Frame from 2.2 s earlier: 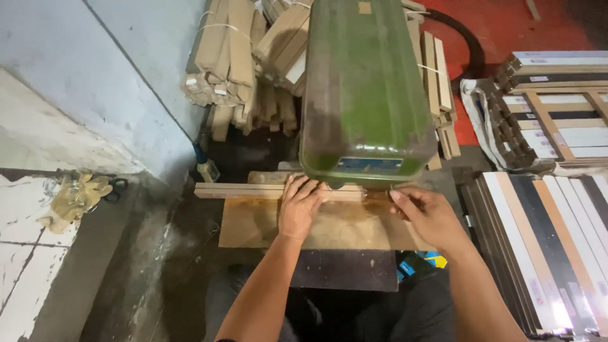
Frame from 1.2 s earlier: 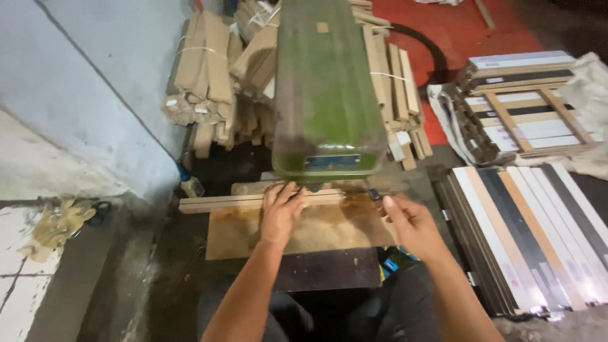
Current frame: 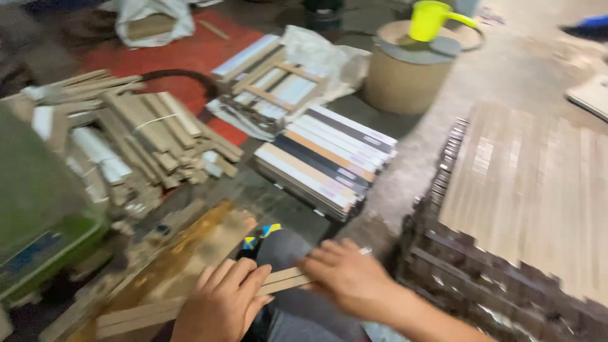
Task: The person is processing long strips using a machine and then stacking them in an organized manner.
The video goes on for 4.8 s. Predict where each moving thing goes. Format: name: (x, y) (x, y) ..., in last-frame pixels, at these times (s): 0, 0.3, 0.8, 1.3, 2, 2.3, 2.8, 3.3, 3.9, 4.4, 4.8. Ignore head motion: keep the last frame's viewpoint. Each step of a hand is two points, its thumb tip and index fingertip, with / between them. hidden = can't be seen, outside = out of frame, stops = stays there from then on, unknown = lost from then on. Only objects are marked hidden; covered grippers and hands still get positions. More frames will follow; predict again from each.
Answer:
bundle of brown wooden strips: (233, 295) (390, 246) (537, 199) (571, 140) (576, 134) (580, 129) (579, 131) (580, 132) (557, 126) (521, 113) (491, 102)
left hand: (268, 298)/(268, 269) (346, 249)/(350, 225) (439, 177)/(465, 163) (510, 158)/(513, 125) (510, 166)/(502, 145) (505, 160)/(502, 140) (502, 169)/(496, 153) (501, 168)/(494, 152) (458, 158)/(459, 146) (325, 205)/(326, 204) (325, 220)/(325, 215)
right hand: (300, 289)/(298, 267) (483, 290)/(470, 253) outside outside outside (591, 137)/(580, 119) (582, 130)/(573, 122) (577, 135)/(574, 122) (540, 119)/(556, 89) unknown

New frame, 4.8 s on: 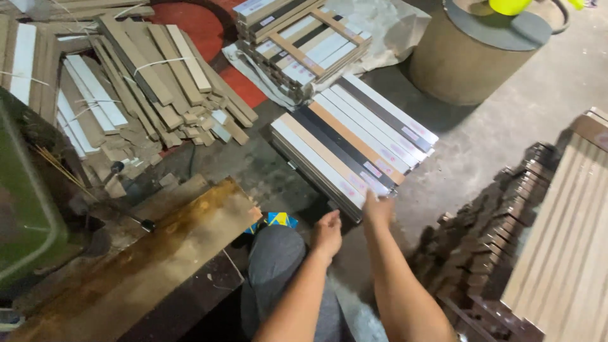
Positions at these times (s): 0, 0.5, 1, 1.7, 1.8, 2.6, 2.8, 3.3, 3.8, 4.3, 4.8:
white-faced strip bundle with pink logo: (321, 165) (321, 165) (317, 164) (308, 173) (307, 178) (222, 248) (178, 258) (151, 248) (135, 245) stops
left hand: (338, 218)/(338, 211) (341, 221)/(340, 215) (343, 221)/(341, 217) (336, 209)/(338, 220) (334, 210)/(338, 223) (116, 324)/(126, 319) outside (34, 340)/(38, 334) (19, 327)/(30, 326) (27, 322)/(29, 321) (34, 316)/(18, 315)
right hand: (365, 188)/(374, 195) (358, 200)/(370, 214) (358, 203)/(365, 216) (345, 222)/(345, 226) (343, 225)/(349, 232) (271, 195)/(300, 177) (236, 204)/(252, 194) (220, 197)/(227, 192) (213, 192)/(215, 187) (221, 189)/(222, 186) (216, 191)/(220, 185)

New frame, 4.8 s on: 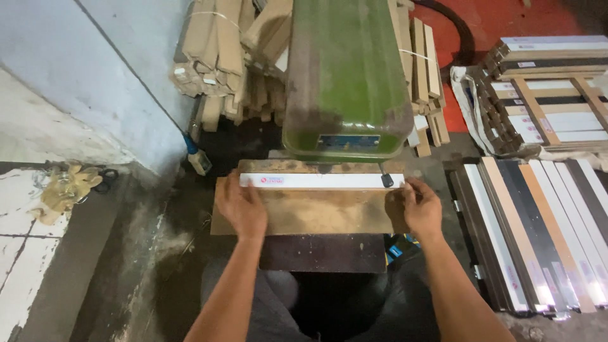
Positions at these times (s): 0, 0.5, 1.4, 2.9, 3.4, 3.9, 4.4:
drill press feed handle with black knobs: (387, 180) (379, 178) (376, 178) (423, 137) (420, 119) (385, 180) (385, 180)
left hand: (251, 183)/(241, 175) (308, 191)/(309, 183) (306, 188)/(308, 180) (297, 194)/(308, 180) (304, 191)/(308, 181) (307, 190)/(308, 181) (244, 183)/(241, 187)
right hand: (407, 185)/(409, 182) (385, 177)/(378, 194) (403, 107)/(403, 90) (420, 138)/(421, 122) (403, 97)/(398, 100) (424, 182)/(415, 182) (405, 185)/(406, 191)

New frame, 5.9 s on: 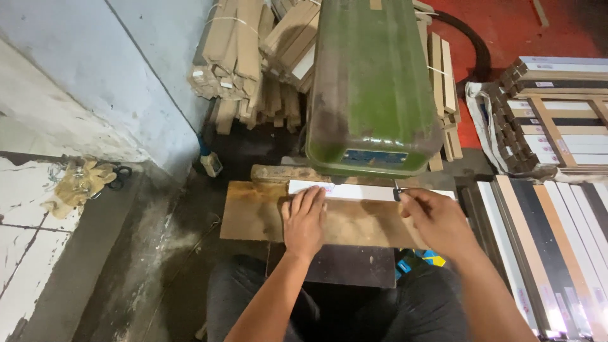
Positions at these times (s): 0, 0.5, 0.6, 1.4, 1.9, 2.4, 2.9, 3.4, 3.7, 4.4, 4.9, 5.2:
white-faced strip bundle with pink logo: (371, 193) (369, 194) (370, 193) (371, 194) (371, 193) (370, 193) (371, 193) (372, 193) (387, 197) (405, 196) stops
drill press feed handle with black knobs: (397, 193) (397, 192) (393, 188) (418, 181) (419, 178) (392, 190) (397, 193) (400, 195) (400, 195) (400, 195) (400, 195) (392, 191)
left hand: (325, 207)/(324, 191) (322, 210)/(324, 191) (322, 210)/(324, 192) (325, 211)/(327, 191) (324, 213)/(329, 192) (323, 207)/(330, 193) (324, 207)/(329, 195) (291, 193)/(286, 191) (303, 197)/(303, 197) (322, 190)/(322, 191) stops
right hand: (406, 197)/(400, 202) (384, 106)/(375, 117) (395, 92)/(384, 99) (420, 197)/(418, 178) (421, 188)/(420, 176) (439, 124)/(437, 124) (416, 189)/(403, 180) (451, 201)/(453, 205) (475, 204)/(471, 208) (485, 205)/(485, 206) (425, 197)/(418, 200) (392, 189)/(394, 190)

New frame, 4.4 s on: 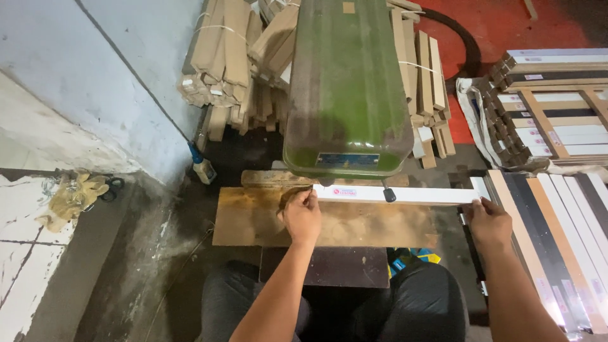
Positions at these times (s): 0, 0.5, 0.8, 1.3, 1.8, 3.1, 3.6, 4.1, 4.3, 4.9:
white-faced strip bundle with pink logo: (395, 195) (394, 195) (393, 195) (392, 195) (392, 194) (397, 196) (396, 198) (389, 202) (350, 204) (286, 194)
drill press feed handle with black knobs: (389, 195) (389, 195) (382, 191) (396, 191) (402, 178) (391, 195) stops
left hand: (312, 193)/(313, 193) (313, 195)/(311, 197) (313, 196)/(311, 198) (313, 194)/(312, 197) (313, 194)/(312, 198) (315, 193)/(313, 199) (313, 195)/(312, 200) (305, 197)/(307, 201) (265, 204)/(269, 205) (202, 196)/(202, 197)
right hand: (476, 200)/(476, 201) (410, 196)/(405, 199) (381, 189)/(384, 190) (403, 101)/(393, 97) (403, 189)/(401, 176) (403, 105)/(406, 100) (425, 190)/(410, 197) (476, 213)/(476, 209) (440, 221)/(439, 216) (369, 200)/(371, 198)

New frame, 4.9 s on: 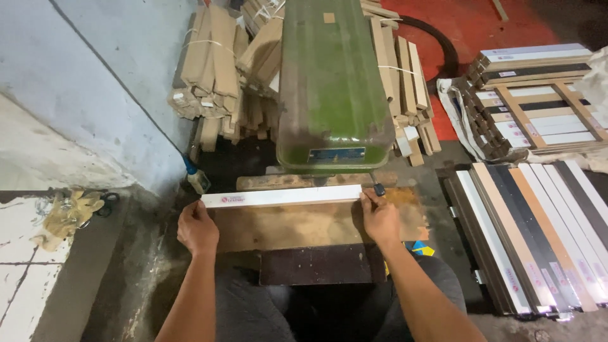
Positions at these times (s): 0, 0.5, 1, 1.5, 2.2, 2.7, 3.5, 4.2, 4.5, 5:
white-faced strip bundle with pink logo: (281, 197) (285, 195) (281, 195) (281, 192) (281, 196) (282, 195) (283, 196) (281, 195) (254, 199) (249, 196)
drill press feed handle with black knobs: (379, 189) (379, 189) (375, 187) (403, 144) (389, 174) (391, 168) (397, 167) (378, 188) stops
left hand: (198, 204)/(199, 205) (218, 202)/(211, 196) (311, 212)/(309, 197) (308, 211)/(309, 195) (310, 214)/(311, 195) (310, 215)/(311, 195) (309, 215)/(312, 196) (212, 198)/(195, 198) (184, 202)/(177, 208) (189, 196)/(167, 193)
right hand: (361, 197)/(363, 195) (375, 198)/(375, 199) (371, 189)/(374, 193) (379, 111)/(370, 113) (393, 190)/(390, 174) (394, 175)/(391, 166) (380, 162)/(381, 147) (356, 198)/(359, 197) (332, 198)/(335, 199) (329, 198)/(330, 198)

